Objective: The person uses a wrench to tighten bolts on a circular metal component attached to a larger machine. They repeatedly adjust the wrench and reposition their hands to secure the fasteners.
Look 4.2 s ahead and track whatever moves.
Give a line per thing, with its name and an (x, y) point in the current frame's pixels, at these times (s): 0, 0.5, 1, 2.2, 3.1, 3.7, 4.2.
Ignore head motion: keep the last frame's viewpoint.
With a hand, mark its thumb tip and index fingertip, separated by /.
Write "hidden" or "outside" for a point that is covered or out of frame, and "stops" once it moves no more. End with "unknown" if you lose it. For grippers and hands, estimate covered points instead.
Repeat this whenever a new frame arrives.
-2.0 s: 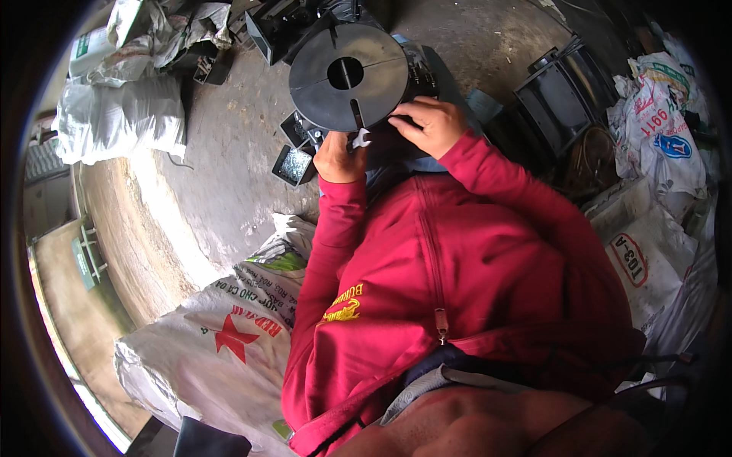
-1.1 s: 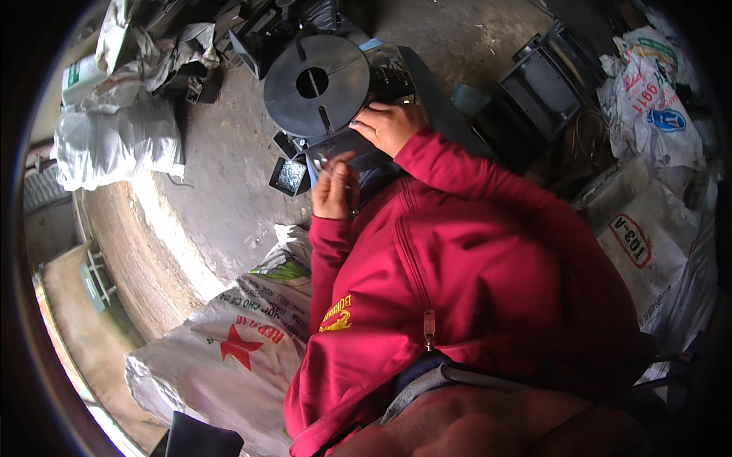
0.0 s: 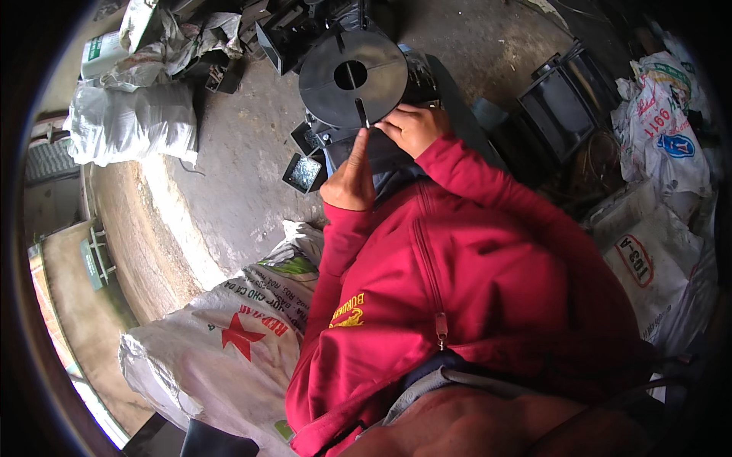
silver open-end wrench: (336, 148) (312, 161) hidden hidden hidden hidden hidden
left hand: (359, 159)/(360, 131) (328, 166)/(316, 158) (342, 152)/(313, 106) (354, 151)/(358, 125) (350, 150)/(356, 124) stops
right hand: (380, 125)/(381, 117) (443, 126)/(449, 63) (439, 127)/(422, 74) (430, 123)/(410, 70) stops

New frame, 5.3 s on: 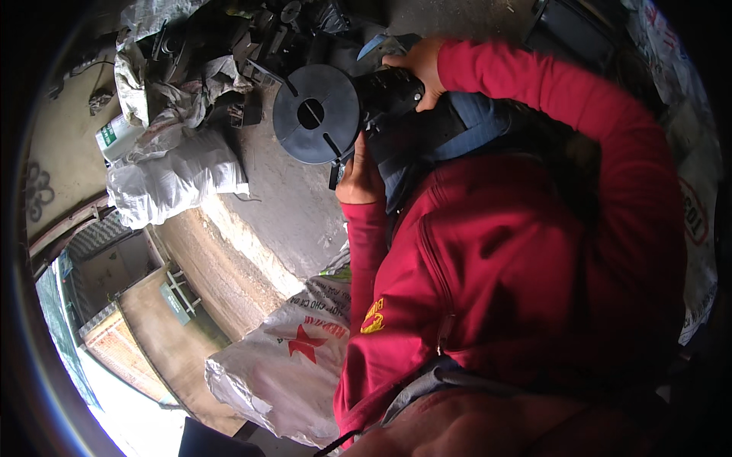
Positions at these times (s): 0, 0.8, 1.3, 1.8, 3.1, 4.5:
left hand: (362, 159)/(359, 133) (355, 161)/(350, 139) (353, 159)/(345, 134) (355, 166)/(344, 145) (364, 160)/(359, 131) (365, 160)/(356, 135)

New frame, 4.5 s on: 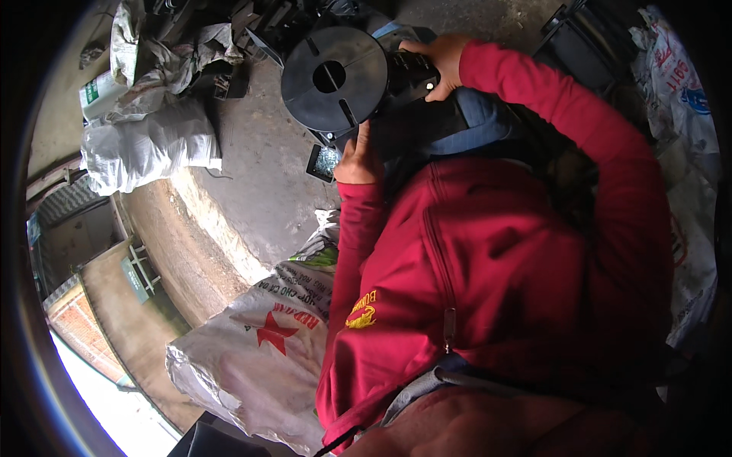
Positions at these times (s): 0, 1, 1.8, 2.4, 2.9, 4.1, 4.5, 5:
silver open-end wrench: hidden hidden hidden hidden (369, 108) (358, 109) (354, 111) (370, 107)

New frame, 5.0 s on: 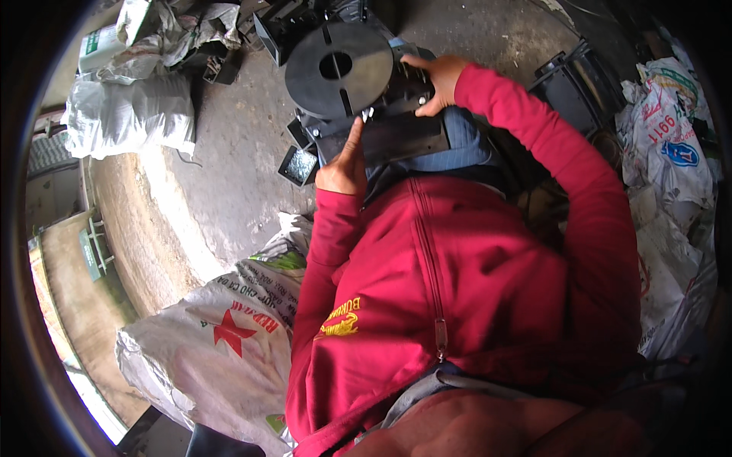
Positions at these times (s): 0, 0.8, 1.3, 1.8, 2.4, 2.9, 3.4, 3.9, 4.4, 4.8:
silver open-end wrench: (365, 117) (325, 166) (302, 199) (333, 155) (376, 136) (342, 172) (346, 158) (350, 142) (354, 126) (360, 123)
silver combination wrench: hidden (385, 191) (361, 174) (409, 133) (400, 121) (394, 114) stops
left hand: (355, 151)/(357, 122) (375, 199)/(368, 197) (333, 206)/(333, 196) (349, 170)/(349, 153) (361, 137)/(363, 117) (343, 193)/(337, 167) (341, 161)/(350, 128) (346, 158)/(355, 128) stops
right hand: (423, 110)/(408, 66) (446, 136)/(439, 136) (408, 184)/(401, 173) (409, 145)/(421, 155) (413, 125)/(425, 132) (412, 114)/(445, 121) (414, 112)/(447, 116) stops

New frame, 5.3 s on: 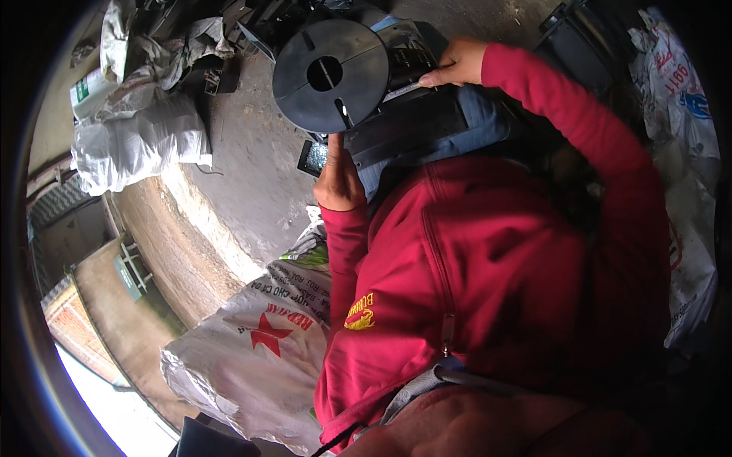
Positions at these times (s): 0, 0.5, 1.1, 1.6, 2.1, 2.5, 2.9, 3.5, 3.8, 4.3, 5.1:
silver open-end wrench: (344, 113) (386, 111) (374, 126) (397, 162) (391, 168) (342, 167) (360, 146) (349, 146) (364, 121) (386, 139) (411, 161)
silver combination wrench: (405, 90) (454, 93) (429, 146) (425, 152) (413, 164) (389, 159) (410, 137) (411, 91) (420, 85) (419, 89) (427, 155)
left hand: (345, 156)/(334, 133) (380, 125)/(358, 107) (385, 141)/(362, 123) (400, 175)/(396, 164) (391, 179)/(387, 170) (360, 177)/(365, 175) (382, 156)/(386, 154) (355, 168)/(344, 150) (358, 158)/(357, 129) (351, 158)/(349, 130) (408, 177)/(403, 166)
right hand: (421, 85)/(462, 85) (484, 81)/(514, 92) (448, 141)/(475, 144) (428, 105)/(417, 115) (399, 88)/(421, 108) (401, 101)/(411, 120) (432, 122)/(434, 139) (439, 74)/(453, 97) (434, 71)/(451, 90) (433, 75)/(452, 93) (438, 147)/(452, 156)

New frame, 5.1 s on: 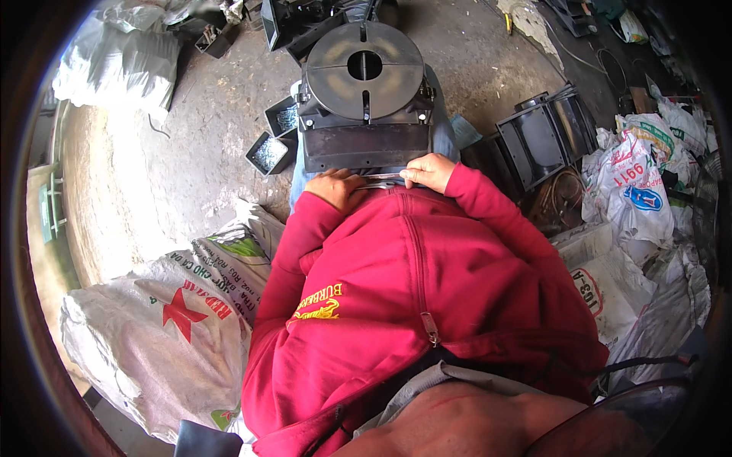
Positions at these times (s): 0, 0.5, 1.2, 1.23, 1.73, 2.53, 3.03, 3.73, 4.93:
black metal assembly with round slotted plate: (365, 94) (365, 94) (355, 121) (359, 119) (404, 48) (360, 94) (356, 89) stops
silver open-end wrench: (372, 178) hidden hidden hidden (341, 78) (302, 174) hidden hidden hidden
handful of silver bolts and nuts: hidden hidden hidden hidden hidden hidden (426, 142) (377, 155) hidden
single silver bolt: hidden hidden hidden hidden hidden hidden hidden (355, 159) (301, 145)
left hand: (364, 192)/(363, 181) (368, 183)/(366, 170) (338, 69)/(329, 68) (344, 70)/(334, 70) (378, 76)/(381, 90) (324, 160)/(328, 160) (376, 170)/(376, 158) (353, 164)/(350, 154) (306, 153)/(307, 147)
right hand: (401, 174)/(409, 187) (392, 179)/(402, 193) (376, 131)/(378, 145) (380, 131)/(382, 143) (399, 43)/(401, 51) (421, 29)/(401, 37) (435, 113)/(400, 112) (384, 124)/(350, 130) (341, 147)/(338, 151)

